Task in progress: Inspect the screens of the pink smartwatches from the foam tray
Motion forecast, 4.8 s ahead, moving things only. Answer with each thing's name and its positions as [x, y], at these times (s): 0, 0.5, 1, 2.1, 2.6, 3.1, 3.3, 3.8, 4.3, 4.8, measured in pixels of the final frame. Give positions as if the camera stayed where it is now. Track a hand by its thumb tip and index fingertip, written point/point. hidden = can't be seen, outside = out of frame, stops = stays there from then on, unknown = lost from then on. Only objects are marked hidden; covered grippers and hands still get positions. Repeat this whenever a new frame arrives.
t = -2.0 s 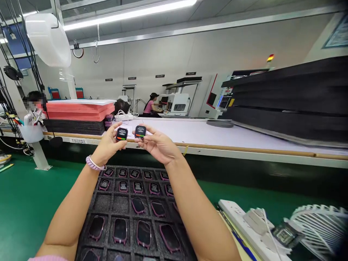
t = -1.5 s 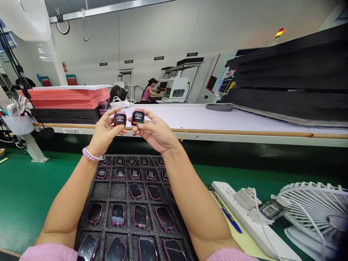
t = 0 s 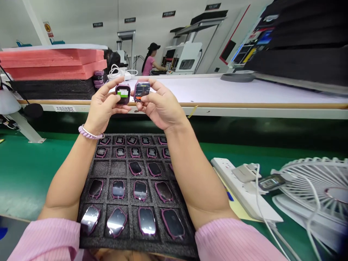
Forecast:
pink smartwatch: [142, 91] [142, 93] [142, 91] [139, 92] [139, 94] [139, 94] [139, 94] [139, 98] stops
left hand: [122, 96]/[124, 78] [119, 99]/[121, 78] [123, 103]/[119, 75] [125, 105]/[119, 84] [124, 106]/[118, 86] [124, 106]/[118, 87] stops
right hand: [138, 97]/[138, 82] [137, 98]/[138, 82] [142, 102]/[138, 81] [143, 104]/[137, 82] [139, 104]/[136, 84] [139, 104]/[136, 84] [140, 105]/[135, 84] [138, 107]/[136, 90] [138, 105]/[137, 89] [141, 105]/[137, 89]

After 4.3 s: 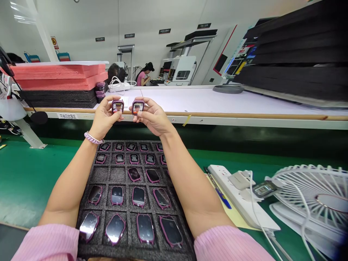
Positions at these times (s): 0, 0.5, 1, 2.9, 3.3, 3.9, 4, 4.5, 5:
pink smartwatch: [117, 107] [119, 107] [118, 108] hidden [72, 152] [84, 173] stops
pink smartwatch: [138, 108] [138, 108] [138, 108] hidden [120, 113] [101, 173] [101, 173] hidden hidden
pink smartwatch: [134, 174] [134, 174] [134, 174] [134, 174] [134, 174] [134, 174] [134, 174] [134, 174] [135, 157]
pink smartwatch: [153, 175] [153, 175] [153, 175] [153, 175] [153, 175] [153, 175] [153, 175] [153, 175] [150, 168]

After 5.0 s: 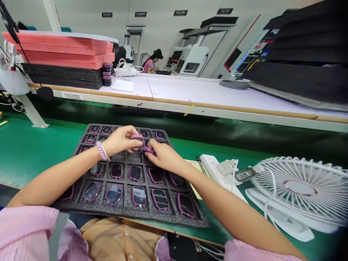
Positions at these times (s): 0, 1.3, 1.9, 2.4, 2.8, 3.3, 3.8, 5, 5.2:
pink smartwatch: [136, 138] [118, 138] [118, 139] [118, 139] [118, 139] [118, 139] [118, 139] [122, 138] [124, 139]
pink smartwatch: [148, 150] [129, 139] [129, 141] [130, 141] [130, 140] [131, 140] [131, 140] [134, 140] [134, 140]
left hand: [141, 144]/[138, 141] [122, 142]/[123, 131] [123, 142]/[123, 133] [122, 143]/[123, 133] [122, 143]/[124, 133] [123, 143]/[123, 132] stops
right hand: [147, 152]/[149, 151] [131, 141]/[126, 133] [131, 143]/[125, 135] [132, 142]/[125, 134] [133, 143]/[126, 134] [133, 143]/[126, 134] [133, 144]/[127, 134] [134, 143]/[131, 134] [134, 146]/[131, 135]

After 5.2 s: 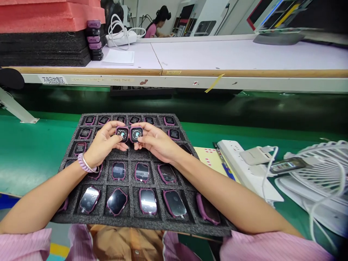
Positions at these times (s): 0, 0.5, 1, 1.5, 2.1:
right hand: [137, 141]/[131, 127] [135, 139]/[131, 128] [137, 143]/[132, 128] [138, 142]/[134, 126] [135, 135]/[134, 128]

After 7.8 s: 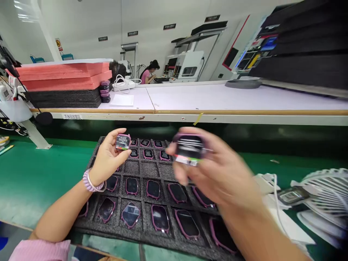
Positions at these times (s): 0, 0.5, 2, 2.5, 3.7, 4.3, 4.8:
pink smartwatch: [123, 142] [132, 149] [137, 127] [137, 73] [131, 135] hidden hidden
pink smartwatch: hidden [151, 151] [151, 128] [163, 67] [148, 136] hidden hidden
left hand: [134, 150]/[125, 130] [138, 156]/[134, 138] [135, 136]/[137, 117] [147, 87]/[139, 51] [139, 142]/[134, 125] unknown

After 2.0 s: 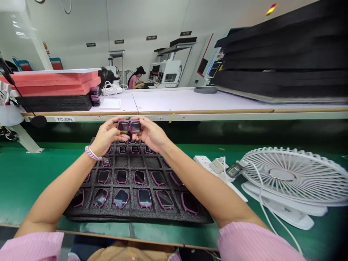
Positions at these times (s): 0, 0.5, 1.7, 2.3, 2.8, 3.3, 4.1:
pink smartwatch: [124, 126] [121, 85] [119, 132] hidden hidden [106, 127] [124, 154]
pink smartwatch: [135, 127] [138, 82] [132, 132] hidden hidden [154, 129] [137, 153]
left hand: [123, 133]/[124, 118] [129, 95]/[121, 69] [125, 137]/[121, 124] unknown
right hand: [136, 119]/[133, 119] [138, 93]/[134, 72] [132, 137]/[128, 125] unknown

